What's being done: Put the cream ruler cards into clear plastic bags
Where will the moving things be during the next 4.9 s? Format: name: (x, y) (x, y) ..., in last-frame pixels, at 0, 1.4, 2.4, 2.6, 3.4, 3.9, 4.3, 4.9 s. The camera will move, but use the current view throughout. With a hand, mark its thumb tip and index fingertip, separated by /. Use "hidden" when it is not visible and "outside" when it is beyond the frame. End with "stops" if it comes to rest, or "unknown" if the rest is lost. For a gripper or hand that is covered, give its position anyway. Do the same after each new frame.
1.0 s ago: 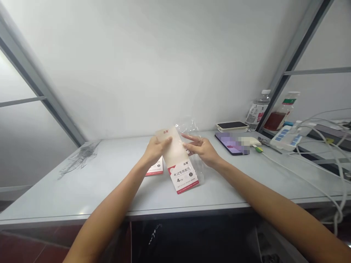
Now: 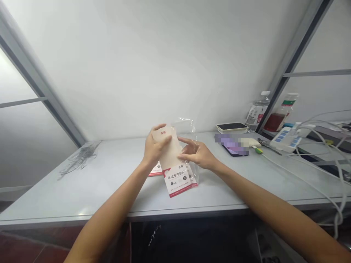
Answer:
cream ruler card with red label: (172, 160) (173, 146) (175, 130) (178, 130) (176, 128) (175, 127) (175, 130) (186, 142)
clear plastic bag with snap: (186, 150) (192, 146) (191, 133) (194, 130) (191, 130) (189, 130) (179, 131) (185, 141)
left hand: (172, 136)/(167, 127) (178, 144)/(176, 142) (175, 139)/(172, 132) (179, 144)/(178, 143) (180, 145)/(173, 137) (175, 142)/(170, 136) (172, 139)/(173, 137) (181, 148)/(175, 148)
right hand: (180, 158)/(176, 138) (185, 147)/(187, 144) (183, 147)/(183, 143) (186, 144)/(187, 141) (185, 142)/(185, 140) (184, 145)/(184, 143) (179, 152)/(178, 151) (185, 143)/(182, 145)

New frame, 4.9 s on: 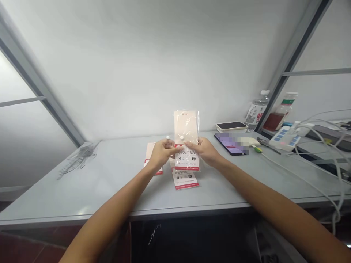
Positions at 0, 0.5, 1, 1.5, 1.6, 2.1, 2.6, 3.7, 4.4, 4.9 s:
cream ruler card with red label: (186, 141) (185, 144) (185, 144) (186, 143) (186, 144) (186, 144) (186, 148) (176, 159) stops
clear plastic bag with snap: (186, 140) (185, 143) (185, 142) (186, 141) (186, 142) (186, 143) (186, 147) (176, 158) stops
left hand: (182, 147)/(176, 147) (176, 142)/(173, 148) (178, 145)/(172, 153) (179, 144)/(176, 151) (179, 143)/(175, 148) (181, 144)/(184, 149) (182, 146)/(183, 153) (173, 154)/(167, 159) (160, 159)/(156, 160) (162, 160)/(151, 159)
right hand: (186, 142)/(183, 144) (184, 147)/(182, 148) (183, 148)/(183, 148) (183, 147)/(182, 147) (183, 146)/(182, 148) (186, 143)/(183, 149) (185, 145)/(183, 151) (181, 159)/(180, 156) (195, 154)/(199, 152) (199, 156)/(209, 154)

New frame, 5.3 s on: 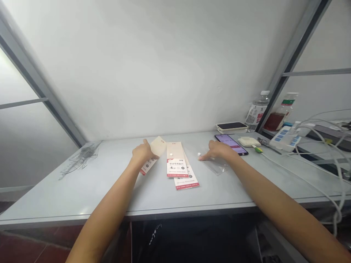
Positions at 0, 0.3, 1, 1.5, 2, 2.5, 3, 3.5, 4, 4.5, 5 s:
cream ruler card with red label: (152, 155) (157, 146) (190, 146) (179, 138) (175, 136) (169, 133) (161, 129) (154, 124) (158, 125) (163, 127) (177, 139)
clear plastic bag with snap: (212, 162) (211, 158) (184, 134) (195, 136) (191, 136) (194, 139) (190, 142) (190, 143) (189, 142) (189, 140) (193, 139)
left hand: (159, 158)/(148, 146) (161, 144)/(153, 136) (187, 154)/(183, 150) (179, 142)/(174, 142) (175, 138)/(170, 139) (171, 135)/(167, 134) (159, 131)/(156, 134) (153, 128)/(149, 132) (158, 130)/(154, 132) (164, 133)/(160, 135) (180, 143)/(176, 145)
right hand: (200, 159)/(209, 150) (197, 150)/(200, 148) (189, 151)/(190, 146) (192, 136)/(191, 140) (186, 142)/(186, 138) (185, 143)/(185, 145) (182, 149)/(182, 148) (182, 148)/(180, 147) (181, 146)/(179, 144) (182, 144)/(178, 140) (186, 139)/(185, 137)

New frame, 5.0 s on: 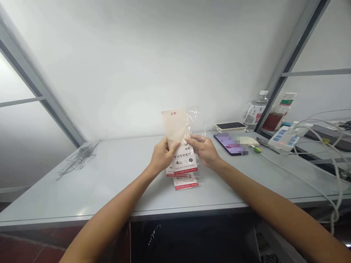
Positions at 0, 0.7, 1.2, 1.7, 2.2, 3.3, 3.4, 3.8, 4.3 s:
cream ruler card with red label: (179, 142) (182, 138) (184, 142) (178, 157) (179, 159) (181, 166) stops
clear plastic bag with snap: (194, 140) (199, 138) (198, 143) (192, 151) (192, 152) (193, 159) (193, 160) (195, 160) (189, 159)
left hand: (180, 144)/(177, 145) (188, 152)/(186, 149) (183, 145)/(186, 143) (172, 137)/(173, 137) (175, 140)/(175, 137) (176, 147)/(175, 143) (176, 147)/(176, 144) (177, 148)/(178, 144) (175, 141)/(172, 134)
right hand: (187, 140)/(185, 138) (189, 137)/(190, 135) (189, 142)/(186, 135) (186, 147)/(182, 136) (185, 150)/(181, 134) (186, 147)/(183, 135) (186, 147)/(184, 134) (184, 148)/(179, 139) (184, 151)/(179, 140)

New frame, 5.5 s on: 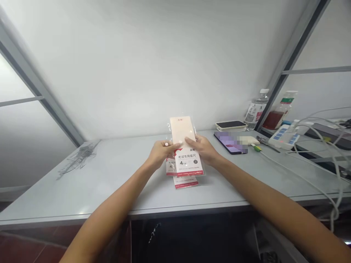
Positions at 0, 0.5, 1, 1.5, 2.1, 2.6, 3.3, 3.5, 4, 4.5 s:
cream ruler card with red label: (185, 146) (183, 139) (182, 138) (182, 138) (181, 140) (184, 138) (182, 142) stops
clear plastic bag with snap: (184, 145) (182, 139) (181, 137) (182, 137) (181, 139) (184, 137) (182, 142) stops
left hand: (181, 144)/(176, 150) (179, 141)/(175, 148) (175, 141)/(169, 153) (174, 140)/(172, 151) (175, 141)/(173, 152) (176, 138)/(176, 144) (178, 142)/(178, 148) (178, 141)/(179, 148) (179, 145)/(179, 148) (178, 141)/(181, 149)
right hand: (186, 139)/(183, 138) (184, 144)/(183, 140) (183, 145)/(183, 139) (182, 144)/(183, 139) (180, 148)/(180, 142) (184, 146)/(184, 141) stops

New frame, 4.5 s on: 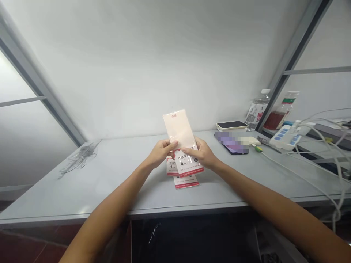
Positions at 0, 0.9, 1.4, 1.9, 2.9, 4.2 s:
cream ruler card with red label: (183, 143) (183, 144) (182, 143) (182, 143) (181, 143) (178, 161)
clear plastic bag with snap: (183, 142) (183, 143) (182, 142) (182, 142) (181, 142) (178, 160)
left hand: (179, 141)/(181, 149) (178, 143)/(180, 150) (179, 142)/(178, 150) (178, 141)/(181, 147) (180, 144)/(178, 151) (179, 157)/(171, 152)
right hand: (184, 149)/(182, 143) (184, 150)/(182, 144) (183, 149)/(181, 142) (183, 147)/(181, 141) (183, 150)/(181, 142) (180, 158)/(186, 161)

